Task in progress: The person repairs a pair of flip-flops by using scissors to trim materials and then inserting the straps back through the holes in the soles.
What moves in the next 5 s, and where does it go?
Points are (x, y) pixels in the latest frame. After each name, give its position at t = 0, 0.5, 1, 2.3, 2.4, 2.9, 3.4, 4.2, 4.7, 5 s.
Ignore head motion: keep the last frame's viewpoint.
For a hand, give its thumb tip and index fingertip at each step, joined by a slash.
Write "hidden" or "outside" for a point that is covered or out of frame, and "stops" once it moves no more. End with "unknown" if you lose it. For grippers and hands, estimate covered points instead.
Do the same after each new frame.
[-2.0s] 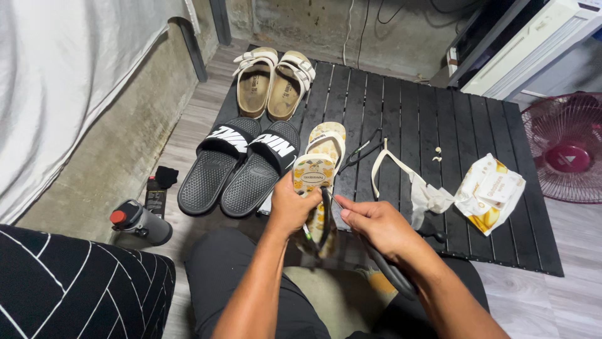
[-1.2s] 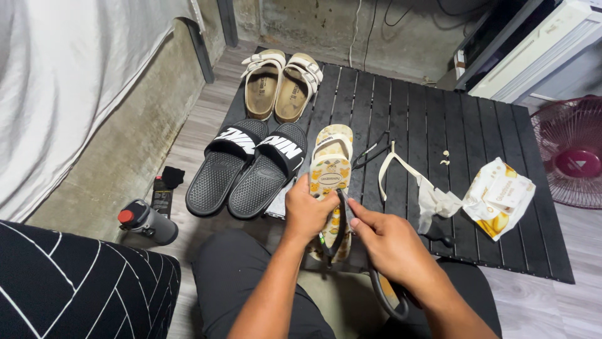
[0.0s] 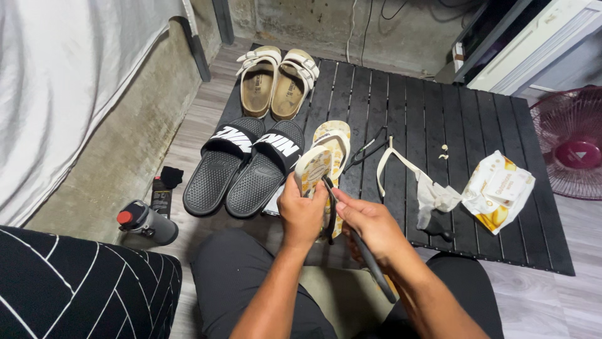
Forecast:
yellow patterned flip-flop with black strap: (322, 193) (329, 196) (330, 198) (328, 211) (328, 211) (324, 206) (326, 207) (319, 202) (319, 201) (322, 209)
black-handled scissors: (358, 241) (360, 244) (365, 240) (371, 244) (371, 244) (362, 249) (358, 252) (360, 246) stops

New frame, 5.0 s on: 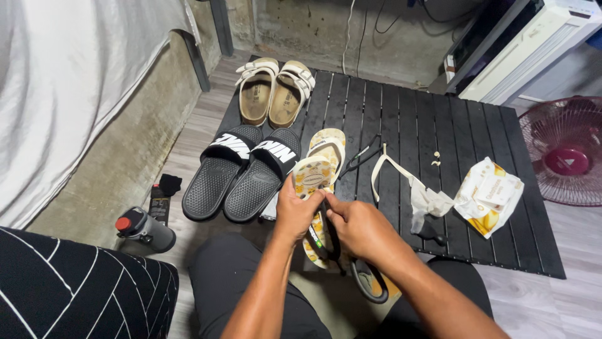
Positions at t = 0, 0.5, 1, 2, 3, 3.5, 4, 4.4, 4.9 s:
yellow patterned flip-flop with black strap: (318, 213) (322, 217) (309, 201) (315, 199) (327, 205) (340, 225) (339, 200) (347, 196) (347, 199)
black-handled scissors: (354, 247) (360, 245) (346, 240) (360, 239) (358, 216) (365, 215) (371, 211) (359, 244) (353, 252)
left hand: (323, 190)/(315, 172) (324, 192)/(318, 173) (305, 182)/(297, 165) (310, 186)/(302, 169) (326, 199)/(331, 183) (326, 207)/(322, 184) (329, 193)/(324, 185) (323, 201)/(316, 193) (318, 205)/(318, 193)
right hand: (332, 214)/(327, 195) (335, 208)/(332, 200) (322, 208)/(318, 186) (340, 195)/(330, 180) (336, 192)/(340, 188) (340, 214)/(338, 208) (350, 199)/(348, 171) (339, 219)/(337, 203) (332, 225)/(330, 213)

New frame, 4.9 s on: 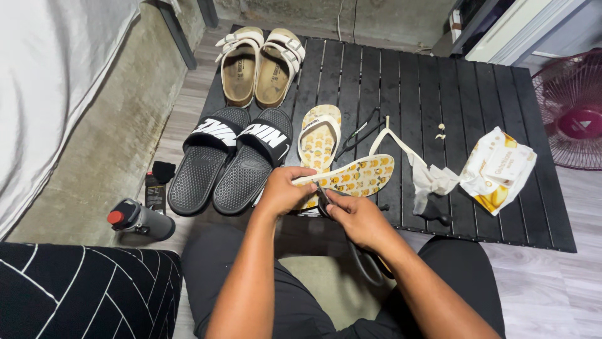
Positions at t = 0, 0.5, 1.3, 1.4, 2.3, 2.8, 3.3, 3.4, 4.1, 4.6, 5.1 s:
black-handled scissors: (352, 235) (349, 235) (344, 237) (344, 237) (373, 213) (400, 192) (402, 203) stops
left hand: (314, 187)/(314, 174) (315, 189)/(315, 175) (315, 188)/(316, 175) (314, 189)/(317, 177) (313, 190)/(314, 178) (314, 186)/(315, 166) (329, 202)/(321, 171) (326, 199)/(316, 169) (322, 196)/(317, 181) (320, 192)/(317, 181) (321, 198)/(322, 176)
right hand: (329, 208)/(327, 195) (328, 209)/(325, 195) (321, 205)/(320, 195) (321, 205)/(320, 195) (363, 189)/(367, 167) (399, 178)/(410, 153) (337, 206)/(329, 182) (332, 203)/(326, 186) (326, 194)/(324, 180) (326, 192)/(329, 180) (328, 188)/(325, 177)

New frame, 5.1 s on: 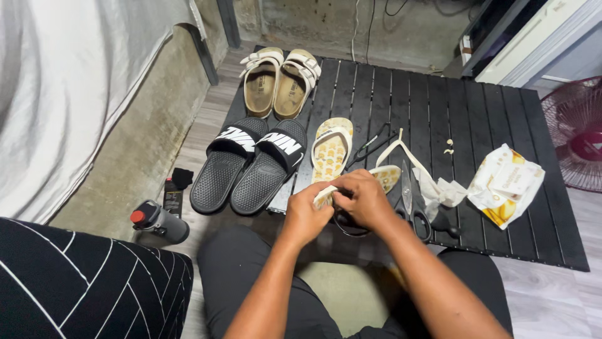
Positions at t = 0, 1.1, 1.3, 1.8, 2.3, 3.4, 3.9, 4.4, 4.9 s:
yellow patterned flip-flop with black strap: (356, 188) (341, 191) (341, 192) (355, 174) (359, 162) (354, 157) (331, 155) (321, 177) (329, 184)
left hand: (329, 205)/(330, 184) (321, 200)/(323, 186) (324, 200)/(319, 186) (338, 229)/(327, 186) (331, 203)/(322, 174) (336, 200)/(321, 176) (334, 200)/(330, 173) (311, 192)/(325, 172) (331, 207)/(334, 181)
right hand: (336, 195)/(333, 184) (339, 186)/(337, 183) (335, 193)/(337, 187) (354, 197)/(353, 193) (365, 196)/(365, 187) (354, 196)/(349, 182) (340, 211)/(343, 172) (350, 200)/(362, 171) (350, 201)/(364, 176)

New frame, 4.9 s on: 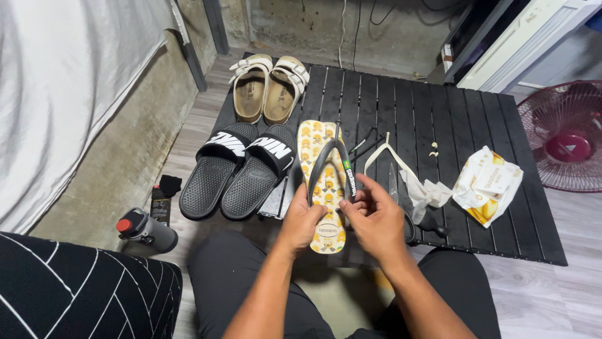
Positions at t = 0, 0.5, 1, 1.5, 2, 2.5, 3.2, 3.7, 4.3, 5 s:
yellow patterned flip-flop with black strap: (323, 186) (331, 187) (333, 188) (325, 204) (333, 205) (331, 221) (331, 221) (336, 219) (339, 235) (361, 234)
black-handled scissors: (397, 201) (397, 201) (397, 201) (397, 201) (397, 201) (397, 201) (397, 201) (397, 201) (402, 194) (494, 282)
left hand: (325, 208)/(327, 183) (324, 209)/(335, 186) (330, 210)/(335, 188) (302, 184)/(309, 174) (322, 189)/(326, 183) (329, 198)/(331, 189) (327, 197)/(329, 188) (338, 183)/(344, 176) (332, 197)/(331, 189) (358, 203)/(364, 188)
right hand: (343, 202)/(356, 178) (354, 200)/(356, 182) (358, 200)/(355, 186) (353, 209)/(348, 193) (339, 199)/(340, 194) (340, 196)/(340, 197) (337, 199)/(336, 201) (346, 182)/(346, 175) (376, 193)/(394, 182) (393, 247)/(379, 214)

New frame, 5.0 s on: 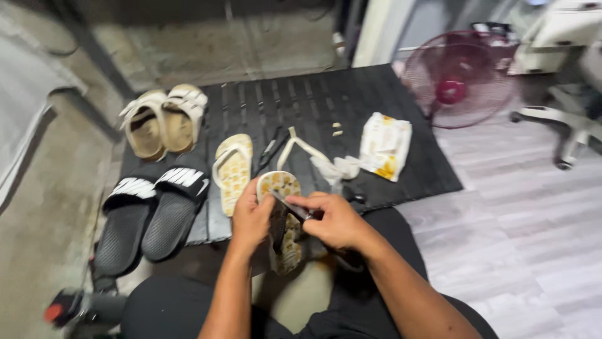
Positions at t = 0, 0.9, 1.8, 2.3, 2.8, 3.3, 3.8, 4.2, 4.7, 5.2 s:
yellow patterned flip-flop with black strap: (283, 222) (297, 252) (279, 243) (269, 240) (267, 243) (269, 246) (269, 246) (263, 244) stops
black-handled scissors: (312, 226) outside (292, 283) (259, 249) (255, 243) (261, 243) (261, 241) (252, 238) (247, 249) (253, 250)
left hand: (272, 195)/(275, 180) (278, 230)/(277, 207) (261, 216)/(261, 199) (248, 213)/(248, 197) (246, 216)/(247, 200) (249, 220)/(251, 206) (250, 220)/(251, 206) (244, 219)/(241, 200) stops
right hand: (308, 224)/(289, 199) (321, 276)/(305, 245) (285, 239)/(277, 227) (272, 231)/(266, 221) (268, 231)/(261, 225) (266, 230)/(260, 224) (263, 226)/(256, 221) (260, 226)/(251, 218) (258, 229)/(254, 218) (261, 231)/(256, 223)

